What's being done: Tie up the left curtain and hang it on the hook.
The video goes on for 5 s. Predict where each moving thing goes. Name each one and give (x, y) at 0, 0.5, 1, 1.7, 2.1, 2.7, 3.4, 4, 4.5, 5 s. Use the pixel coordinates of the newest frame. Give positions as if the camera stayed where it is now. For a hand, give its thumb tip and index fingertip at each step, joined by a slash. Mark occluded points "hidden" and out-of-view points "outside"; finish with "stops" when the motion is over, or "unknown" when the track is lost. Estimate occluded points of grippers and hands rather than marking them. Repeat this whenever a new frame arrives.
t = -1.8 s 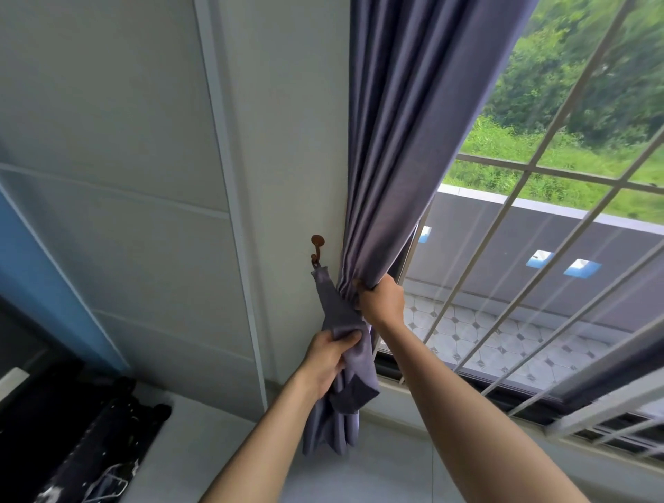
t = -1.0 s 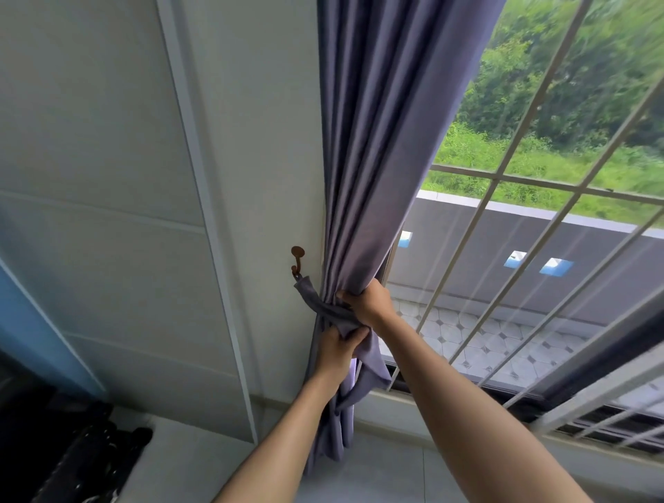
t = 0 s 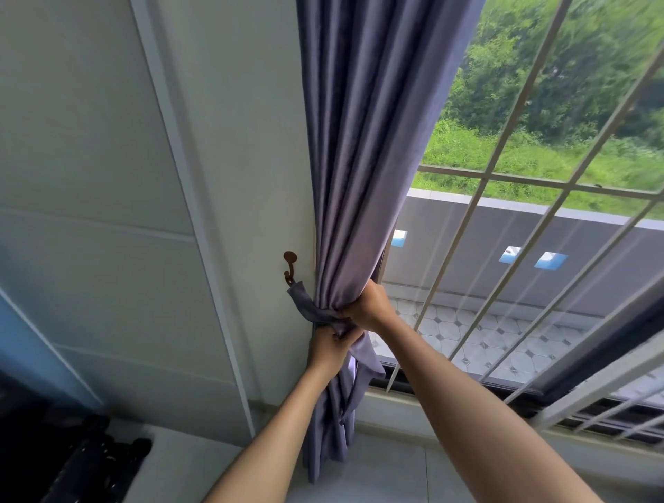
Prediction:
purple curtain: (357, 202) (358, 200) (360, 206) (353, 202) (348, 202) (336, 198) (348, 206) (348, 226) (347, 229) (348, 221)
purple fabric tieback strap: (334, 322) (331, 312) (341, 315) (374, 294) (362, 314) (332, 318) (330, 315) (325, 319) stops
left hand: (336, 317)/(334, 330) (335, 314)/(324, 285) (342, 311)/(335, 305) (338, 310)/(332, 307) (336, 312)/(328, 314) (331, 314)/(323, 316) (320, 299)/(322, 299) (314, 302)/(316, 300) (316, 302)/(316, 301) (315, 300)/(311, 300)
right hand: (336, 309)/(346, 292) (335, 313)/(345, 294) (343, 317)/(350, 301) (378, 287)/(387, 287) (359, 324)/(356, 310) (332, 320)/(325, 314) (329, 317)/(331, 304) (328, 321)/(332, 313) (335, 318)/(339, 314) (336, 322)/(334, 314)

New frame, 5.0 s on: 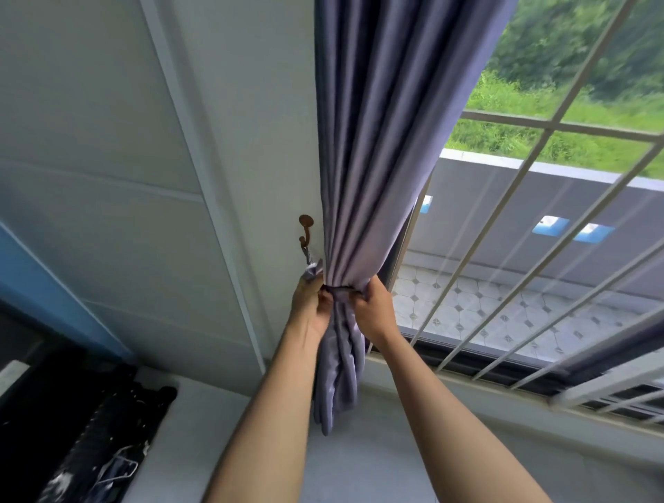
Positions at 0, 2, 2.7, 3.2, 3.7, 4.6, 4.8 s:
purple curtain: (371, 181) (384, 181) (392, 184) (383, 191) (392, 186) (392, 183) (389, 177)
purple fabric tieback strap: (340, 292) (357, 320) (363, 300) (361, 302) (383, 300) (387, 281) (383, 282)
left hand: (331, 269)/(327, 269) (333, 356)/(345, 354) (331, 272)/(339, 270) (329, 269)/(335, 280) (368, 281)/(349, 254) (372, 268)/(355, 251) (369, 267)/(359, 263)
right hand: (354, 293)/(352, 285) (362, 318)/(369, 325) (377, 320)/(388, 328) (398, 315)/(402, 324) (403, 313)/(407, 317) (405, 286)/(415, 275) (413, 279)/(424, 275)

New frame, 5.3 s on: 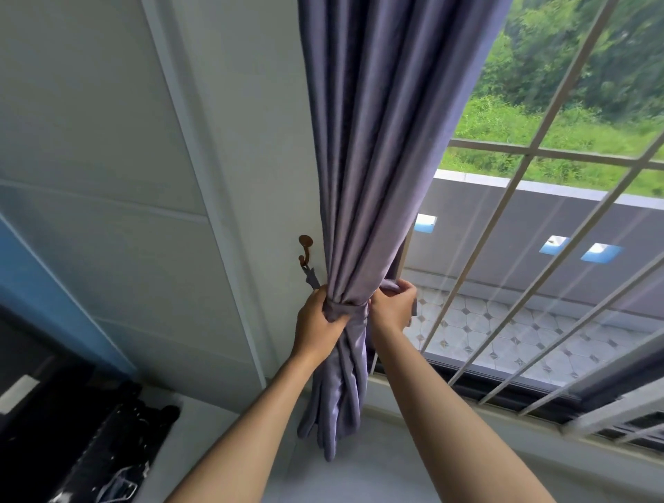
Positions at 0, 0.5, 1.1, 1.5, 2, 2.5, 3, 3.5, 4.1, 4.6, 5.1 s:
purple curtain: (371, 202) (367, 198) (371, 190) (367, 194) (368, 196) (381, 185) (375, 187) (381, 192) (411, 176) stops
purple fabric tieback strap: (345, 309) (340, 312) (338, 307) (333, 311) (331, 313) (333, 313) (335, 312) (334, 308) (335, 291) stops
left hand: (350, 309)/(341, 289) (325, 295)/(338, 293) (332, 290)/(329, 291) (337, 286)/(330, 289) (330, 285)/(331, 286) (334, 278)/(336, 283) (299, 283)/(304, 287) (275, 275)/(284, 286) (292, 269)/(299, 264) (295, 249)/(300, 247) (304, 254)/(303, 250)
right hand: (372, 283)/(391, 282) (352, 308)/(366, 294) (341, 308)/(365, 295) (338, 307)/(350, 290) (341, 304)/(352, 291) (349, 303)/(357, 298) (349, 298)/(354, 293) (350, 303)/(367, 300) (363, 299)/(378, 292) stops

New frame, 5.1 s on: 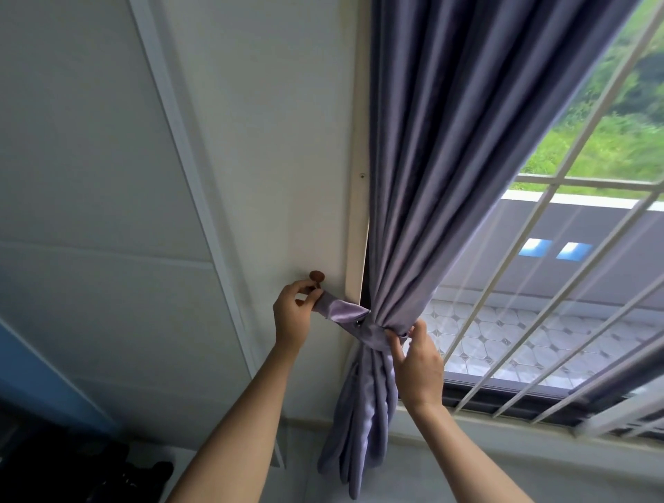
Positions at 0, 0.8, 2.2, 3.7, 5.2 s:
purple curtain: (430, 207) (432, 213) (413, 210) (486, 50) (422, 196)
purple fabric tieback strap: (363, 329) (363, 331) (351, 320) (372, 357) (372, 357)
left hand: (317, 291)/(316, 286) (321, 301)/(319, 294) (380, 334)/(373, 328) (425, 174)/(420, 131) (393, 340)/(396, 330)
right hand: (391, 333)/(406, 332) (392, 334)/(402, 334) (411, 337)/(420, 332) (489, 161)/(512, 88) (423, 354)/(418, 346)

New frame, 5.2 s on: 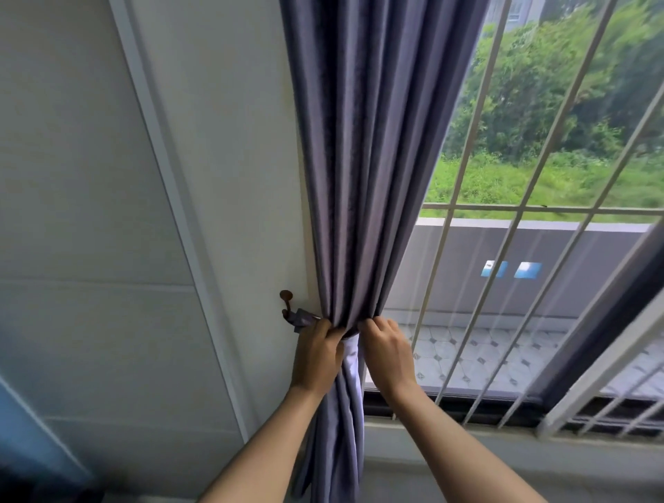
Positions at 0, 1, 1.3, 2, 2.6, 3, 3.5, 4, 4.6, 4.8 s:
purple curtain: (361, 223) (352, 247) (358, 251) (357, 247) (356, 240) (355, 244) (353, 232) (358, 234) (345, 250) (341, 245)
purple fabric tieback strap: (307, 319) (307, 319) (307, 319) (307, 319) (307, 319) (307, 319) (319, 347) (323, 355) stops
left hand: (345, 337)/(349, 331) (327, 384)/(314, 378) (315, 382)/(315, 389) (329, 392)/(320, 386) (323, 394)/(325, 389) (328, 379)/(323, 382) (327, 347)/(325, 344) (328, 322)/(330, 315) (359, 341)/(363, 326) (423, 351)/(426, 338)
right hand: (373, 349)/(367, 341) (341, 382)/(351, 385) (344, 379)/(344, 388) (341, 398)/(345, 416) (334, 392)/(339, 403) (347, 413)/(348, 407) (338, 347)/(347, 345) (364, 329)/(368, 330) (378, 345)/(390, 335) (434, 359)/(446, 346)

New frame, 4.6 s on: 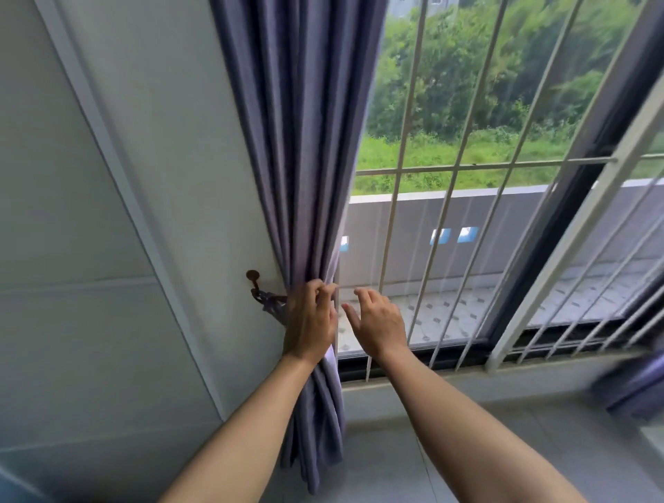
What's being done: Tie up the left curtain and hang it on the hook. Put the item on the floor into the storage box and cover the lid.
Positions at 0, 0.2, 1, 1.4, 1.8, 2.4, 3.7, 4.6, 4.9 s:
white rectangular box lid: hidden outside outside outside outside outside outside outside (647, 464)
left hand: (329, 301)/(332, 286) (386, 301)/(388, 290) outside outside outside outside (659, 444)/(640, 431) (663, 443)/(654, 430) (621, 474)/(606, 465)
right hand: (346, 303)/(356, 294) (397, 307)/(406, 296) outside outside outside outside outside outside (658, 445)/(646, 437)

